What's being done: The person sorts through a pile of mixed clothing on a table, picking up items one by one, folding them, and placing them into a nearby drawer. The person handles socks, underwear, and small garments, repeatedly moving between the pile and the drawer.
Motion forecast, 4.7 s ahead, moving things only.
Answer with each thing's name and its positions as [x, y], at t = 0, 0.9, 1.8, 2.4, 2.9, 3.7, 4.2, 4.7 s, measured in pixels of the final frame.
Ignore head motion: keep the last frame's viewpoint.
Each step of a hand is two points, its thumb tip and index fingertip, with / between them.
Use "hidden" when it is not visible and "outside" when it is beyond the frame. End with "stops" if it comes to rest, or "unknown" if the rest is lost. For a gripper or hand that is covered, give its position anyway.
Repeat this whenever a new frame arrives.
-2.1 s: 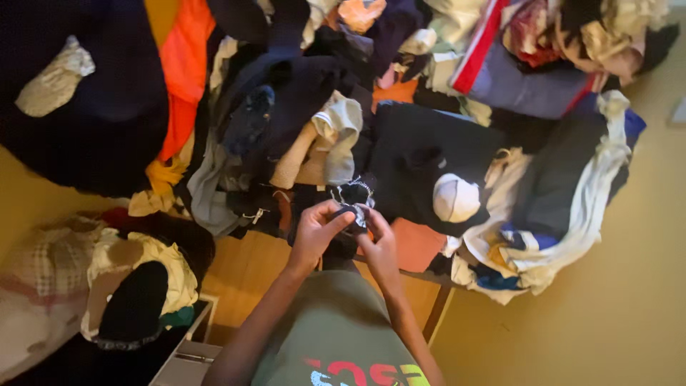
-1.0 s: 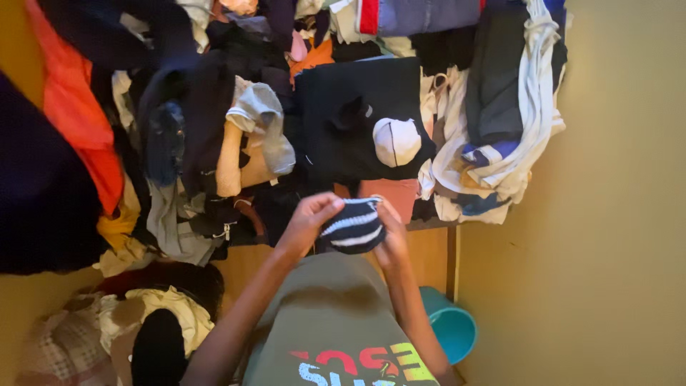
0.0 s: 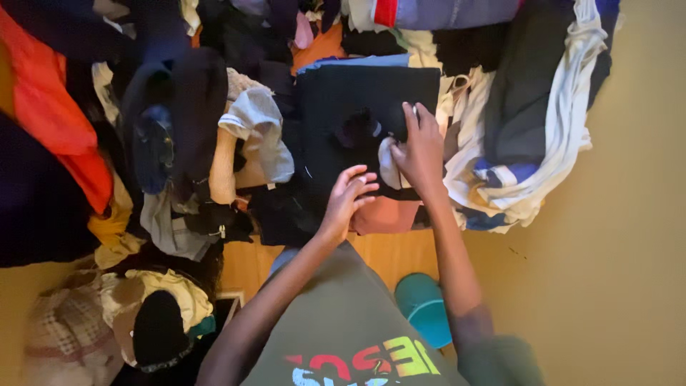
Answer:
dark purple underwear: [282, 16] [282, 16] [337, 105] [222, 241] [154, 334] [71, 374] [133, 379] [124, 248]
left hand: [359, 177]/[364, 166] [336, 124]/[344, 118] [355, 144]/[343, 126] [195, 217]/[192, 177] [145, 290]/[150, 254] [65, 367]/[58, 350] outside [113, 292]/[113, 273]
right hand: [391, 142]/[407, 101] [354, 11]/[351, 8] [381, 152]/[388, 134] [379, 182]/[374, 151] [307, 259]/[294, 225] [131, 316]/[87, 287] [237, 296]/[233, 277] [181, 211]/[198, 205]

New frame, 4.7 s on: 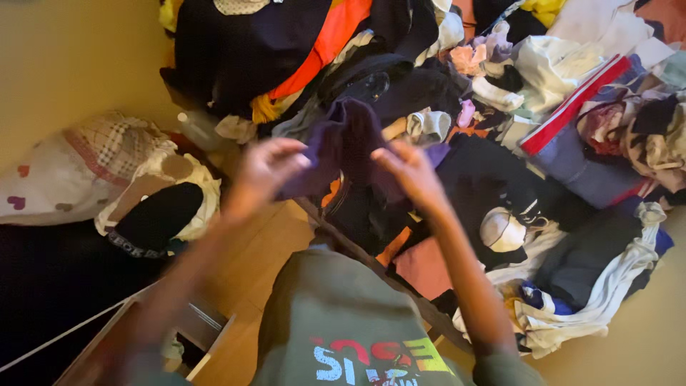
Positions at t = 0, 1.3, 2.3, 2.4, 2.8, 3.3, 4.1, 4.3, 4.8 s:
dark purple underwear: [348, 148] [284, 177] [205, 327] [202, 336] [102, 322] [122, 339] stops
left hand: [306, 162]/[305, 151] [229, 181]/[242, 173] [177, 379]/[165, 366] outside/[152, 370] [71, 380]/[66, 368] [124, 363]/[123, 350] [386, 251]/[388, 235] [473, 198]/[477, 181] [502, 95]/[498, 58]
right hand: [378, 159]/[378, 165] [315, 148]/[310, 151] [225, 306]/[217, 293] [216, 304]/[208, 293] [131, 304]/[107, 308] [176, 314]/[165, 311] [405, 220]/[397, 217] [498, 164]/[492, 161] [555, 120]/[557, 113]

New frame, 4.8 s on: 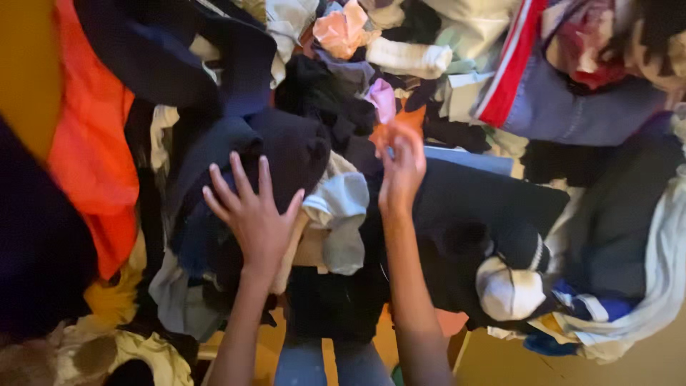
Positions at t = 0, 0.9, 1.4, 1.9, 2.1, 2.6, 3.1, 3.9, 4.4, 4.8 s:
peach underwear: [343, 29] [386, 240] [334, 280] [395, 309] [388, 302] [344, 325] outside outside outside outside
left hand: [302, 185]/[260, 150] [350, 198]/[354, 181] [238, 254]/[298, 230] [308, 288]/[315, 259] [285, 292]/[300, 278] [320, 316]/[324, 299] outside outside outside outside
right hand: [399, 138]/[397, 126] [441, 243]/[434, 230] [349, 378]/[333, 356] [433, 375]/[412, 340] outside/[414, 351] outside/[313, 376] [323, 365]/[315, 349] outside outside outside

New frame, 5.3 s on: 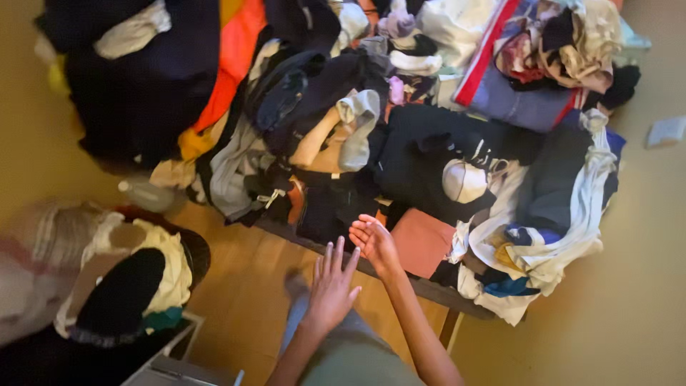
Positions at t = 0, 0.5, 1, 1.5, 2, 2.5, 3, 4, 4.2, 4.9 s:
grey socks with dark band: [374, 47] [374, 47] [374, 47] [377, 11] [363, 117] [397, 185] [518, 177] stops
left hand: [360, 291]/[356, 249] [378, 114]/[372, 70] [370, 103]/[369, 70] [367, 106]/[363, 78] [393, 75]/[371, 42] [419, 140]/[423, 132] [508, 135]/[533, 109] [482, 133]/[489, 117] [472, 151]/[477, 133] [395, 112]/[397, 113]
right hand: [370, 226]/[363, 220] [397, 155]/[391, 151] [416, 45]/[418, 44] outside [431, 88]/[417, 78] [434, 168]/[449, 151] [543, 174]/[562, 164] [556, 136]/[574, 118] [489, 74]/[491, 68] [494, 86]/[495, 75]

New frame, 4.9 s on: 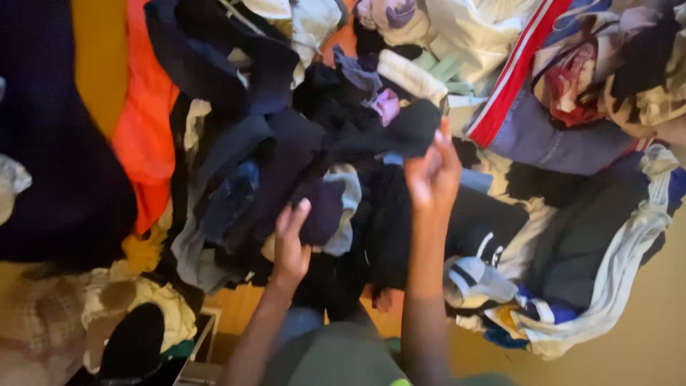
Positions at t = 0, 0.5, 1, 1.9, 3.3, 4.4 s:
dark navy sock: [370, 155] [350, 271] [334, 308] [334, 290] hidden hidden
pink sock: [386, 105] [386, 105] [386, 105] hidden [410, 96] [307, 379]
left hand: [300, 203]/[309, 193] [300, 247]/[350, 235] [294, 293]/[320, 259] [325, 285]/[335, 269] [322, 206]/[324, 196] [294, 335]/[306, 302]
right hand: [438, 138]/[442, 115] [347, 338]/[330, 329] [391, 375]/[382, 377] [378, 308]/[375, 287] [401, 108]/[402, 107] [351, 334]/[345, 325]

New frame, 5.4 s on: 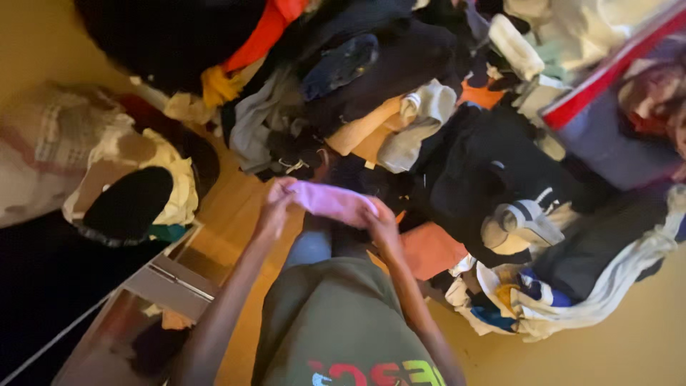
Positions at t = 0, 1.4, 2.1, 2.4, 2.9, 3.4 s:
pink sock: [331, 203] [389, 94] stops
white ribbed socks: [516, 46] [551, 49] [451, 125] [445, 149] [426, 213] [576, 186]
left hand: [295, 188]/[295, 178] [452, 136]/[462, 110] [477, 95]/[483, 92] [479, 127]/[502, 121] [446, 145]/[449, 141] [472, 141]/[477, 136]
right hand: [362, 206]/[360, 197] [592, 67]/[582, 66] [486, 162]/[484, 150] [483, 187]/[487, 161] [472, 232]/[454, 221] [599, 201]/[594, 189]

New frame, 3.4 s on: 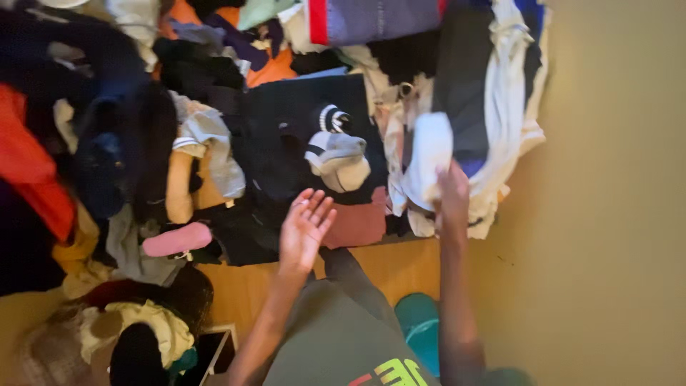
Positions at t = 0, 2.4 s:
left hand: [304, 204]/[310, 193] [276, 112]/[282, 107]
right hand: [439, 172]/[433, 160] outside

